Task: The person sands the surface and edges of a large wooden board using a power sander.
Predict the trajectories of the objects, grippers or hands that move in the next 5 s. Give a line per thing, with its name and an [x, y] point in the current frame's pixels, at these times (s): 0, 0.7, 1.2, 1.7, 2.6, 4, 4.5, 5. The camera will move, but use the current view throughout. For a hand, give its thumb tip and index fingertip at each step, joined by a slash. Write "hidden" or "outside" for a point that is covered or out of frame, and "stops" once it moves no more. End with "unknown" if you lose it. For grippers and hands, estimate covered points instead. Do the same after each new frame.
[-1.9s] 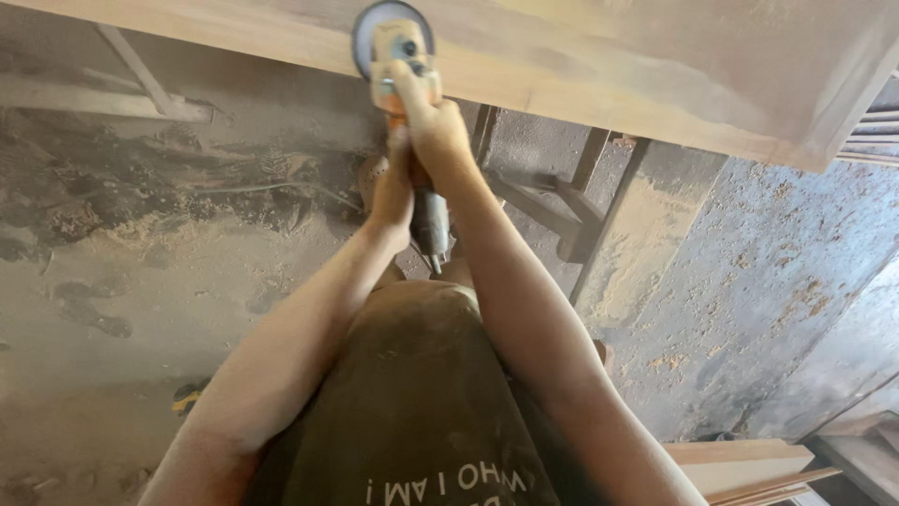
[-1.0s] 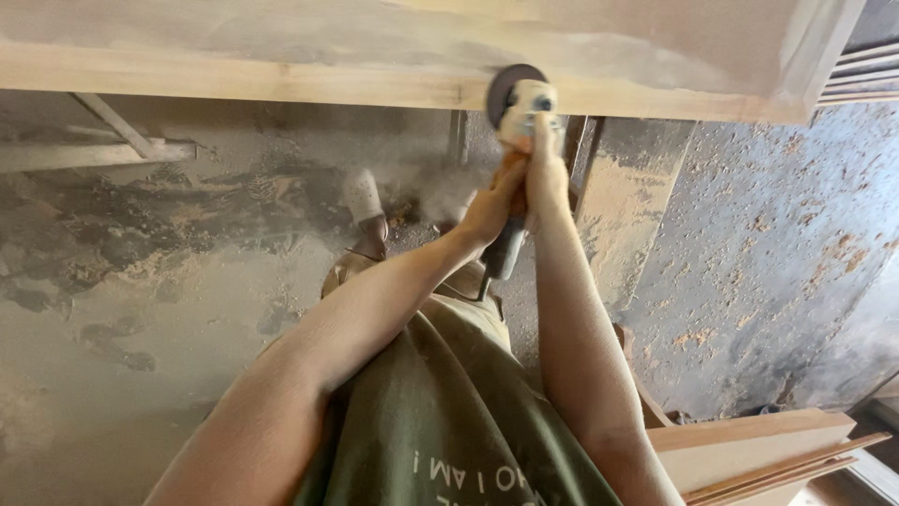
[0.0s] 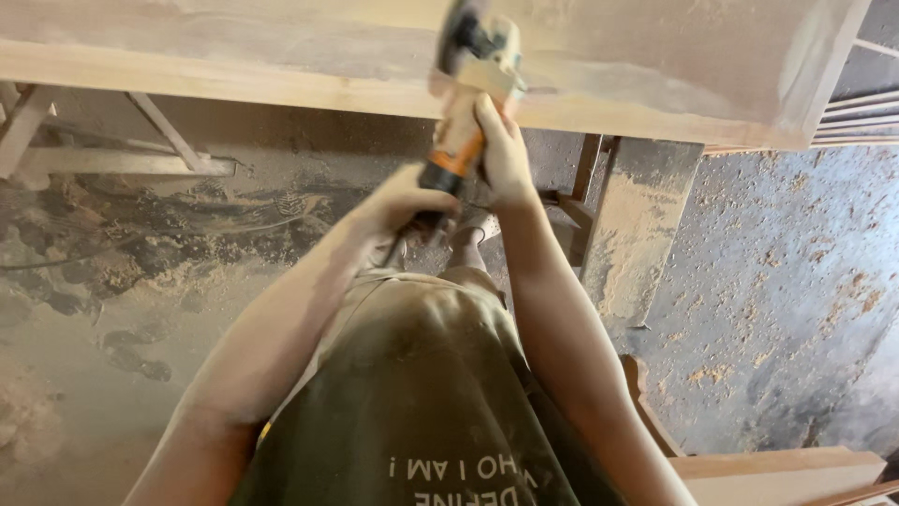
orange and cream angle grinder with sanding disc: [464, 119] [363, 59] [422, 29] [440, 6] stops
left hand: [456, 214]/[456, 197] [352, 132]/[320, 103] [420, 90]/[379, 58] [429, 97]/[376, 55] [183, 126]/[117, 59] unknown
right hand: [482, 106]/[456, 113] [428, 150]/[479, 90] [463, 156]/[509, 92] [490, 185]/[539, 130] [430, 178]/[481, 144] [495, 226]/[545, 226] [489, 210]/[542, 209] [519, 200]/[544, 213]

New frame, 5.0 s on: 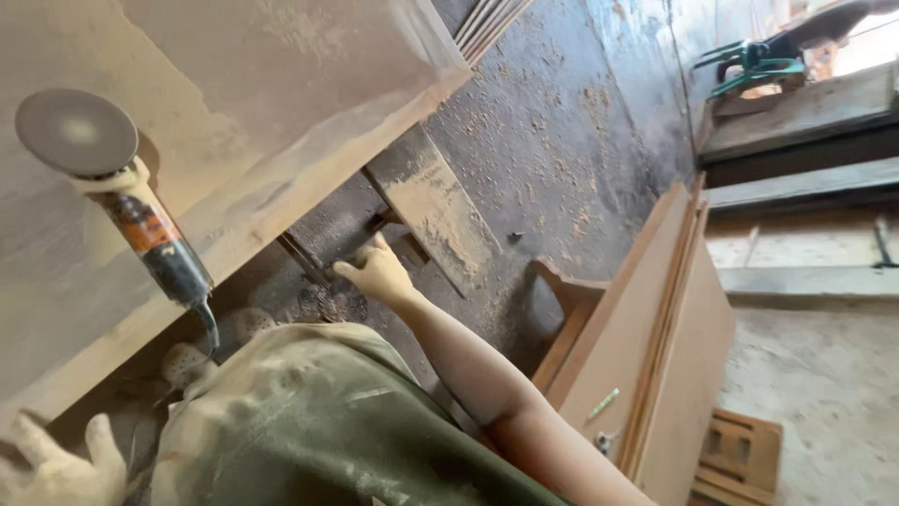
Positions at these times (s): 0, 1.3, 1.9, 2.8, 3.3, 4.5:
orange and cream angle grinder with sanding disc: [135, 214] [198, 285] [240, 328] outside outside [100, 448]
left hand: [106, 419]/[18, 419] [250, 330]/[240, 307] [312, 407]/[266, 368] outside outside [146, 431]/[201, 435]
right hand: [341, 270]/[367, 258] [245, 246]/[219, 271] [262, 298]/[228, 305] [139, 472]/[99, 469] outside [96, 438]/[100, 412]

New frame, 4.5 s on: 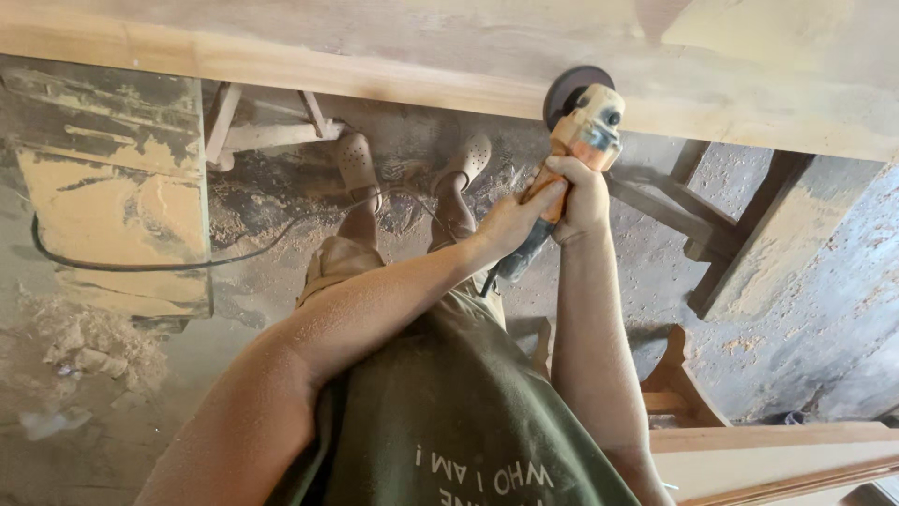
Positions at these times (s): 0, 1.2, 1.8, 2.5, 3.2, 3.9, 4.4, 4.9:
orange and cream angle grinder with sanding disc: [559, 176] [335, 139] [436, 167] [581, 177] [570, 155] [461, 165] [693, 198] [721, 167]
left hand: [555, 188]/[549, 222] [325, 162]/[368, 188] [426, 189]/[452, 213] [569, 202]/[578, 229] [555, 177]/[564, 200] [438, 188]/[470, 197] [673, 212]/[674, 239] [698, 183]/[698, 217]
right hand: [552, 164]/[553, 145] [302, 143]/[313, 138] [406, 175]/[412, 163] [566, 185]/[570, 166] [551, 151]/[558, 141] [439, 178]/[442, 170] [692, 203]/[692, 190] [715, 167]/[710, 158]

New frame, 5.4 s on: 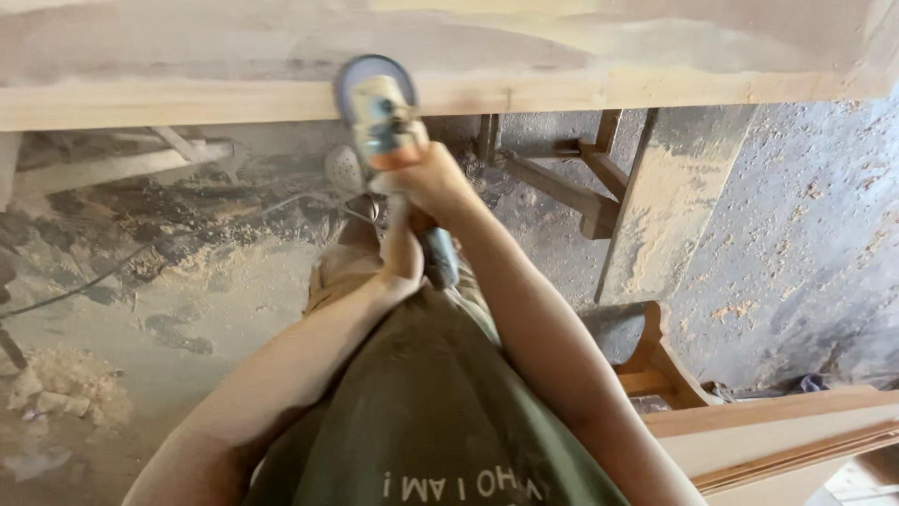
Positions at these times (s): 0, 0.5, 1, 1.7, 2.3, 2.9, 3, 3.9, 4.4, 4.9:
orange and cream angle grinder with sanding disc: [403, 169] [533, 168] [420, 172] [498, 169] [526, 177] [812, 166] [824, 152] [692, 125] [596, 142] [732, 137]
left hand: [386, 189]/[431, 199] [521, 185]/[532, 214] [402, 192]/[442, 195] [482, 190]/[503, 213] [505, 198]/[536, 206] [803, 177]/[780, 211] [817, 168]/[782, 199] [679, 143]/[678, 169] [585, 166]/[606, 191] [735, 159]/[728, 187]
right hand: [382, 188]/[389, 174] [515, 166]/[514, 159] [393, 190]/[401, 176] [472, 176]/[479, 161] [512, 192]/[510, 190] [811, 162]/[806, 155] [823, 148]/[812, 148] [681, 127]/[675, 120] [582, 158]/[583, 150] [719, 144]/[713, 129]

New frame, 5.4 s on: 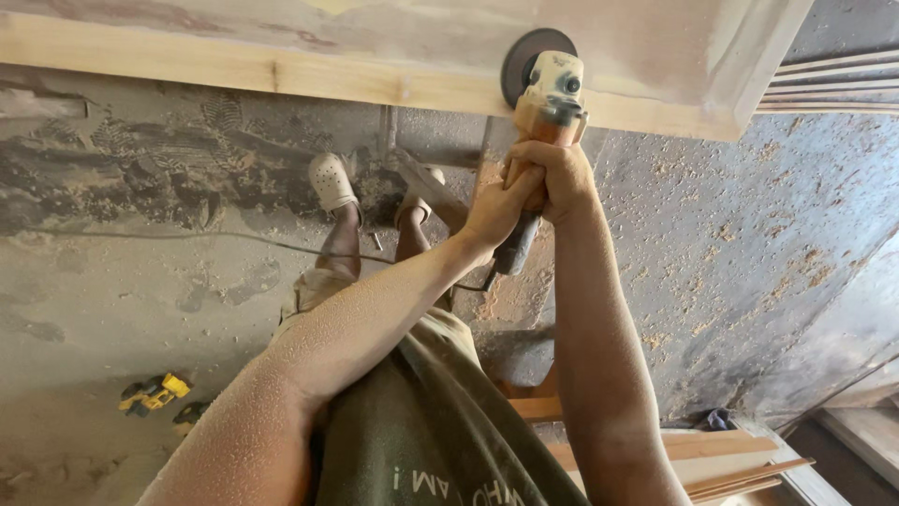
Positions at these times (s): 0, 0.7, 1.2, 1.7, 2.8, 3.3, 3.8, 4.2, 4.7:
orange and cream angle grinder with sanding disc: [539, 148] [473, 130] [410, 132] [423, 174] [446, 135] [343, 120] [351, 154] [509, 172] [598, 186]
left hand: [536, 172]/[537, 198] [467, 153]/[485, 186] [402, 153]/[439, 187] [410, 194]/[449, 216] [443, 149]/[464, 180] [341, 140]/[380, 180] [336, 170]/[384, 183] [493, 188]/[512, 216] [599, 200]/[589, 224]
right hand: [521, 150]/[518, 136] [443, 132]/[444, 120] [376, 145]/[380, 124] [394, 191]/[396, 170] [418, 131]/[417, 124] [303, 128]/[311, 117] [319, 166]/[327, 159] [490, 187]/[492, 178] [586, 185]/[583, 183]

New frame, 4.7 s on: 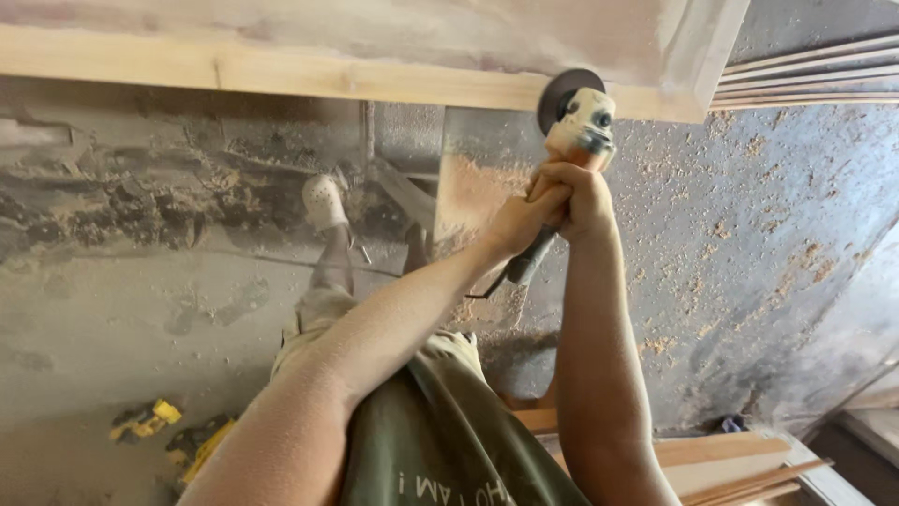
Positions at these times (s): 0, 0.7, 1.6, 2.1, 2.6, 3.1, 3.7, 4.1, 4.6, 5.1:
orange and cream angle grinder with sanding disc: [565, 171] [253, 140] [682, 180] [691, 163] [631, 156] [648, 172] [710, 151] [687, 150] [706, 161] [715, 145]
left hand: [567, 186]/[561, 214] [238, 154]/[301, 171] [680, 196]/[665, 221] [684, 181]/[673, 207] [615, 174]/[619, 204] [640, 186]/[642, 213] [702, 170]/[692, 192] [672, 168]/[667, 199] [691, 179]/[688, 206] [706, 162]/[697, 189]
right hand: [551, 169]/[548, 167] [213, 155]/[236, 146] [669, 181]/[667, 172] [677, 163]/[673, 162] [615, 161]/[615, 149] [635, 181]/[632, 168] [701, 152]/[699, 154] [680, 154]/[675, 141] [705, 165]/[700, 146] [707, 150]/[701, 145]

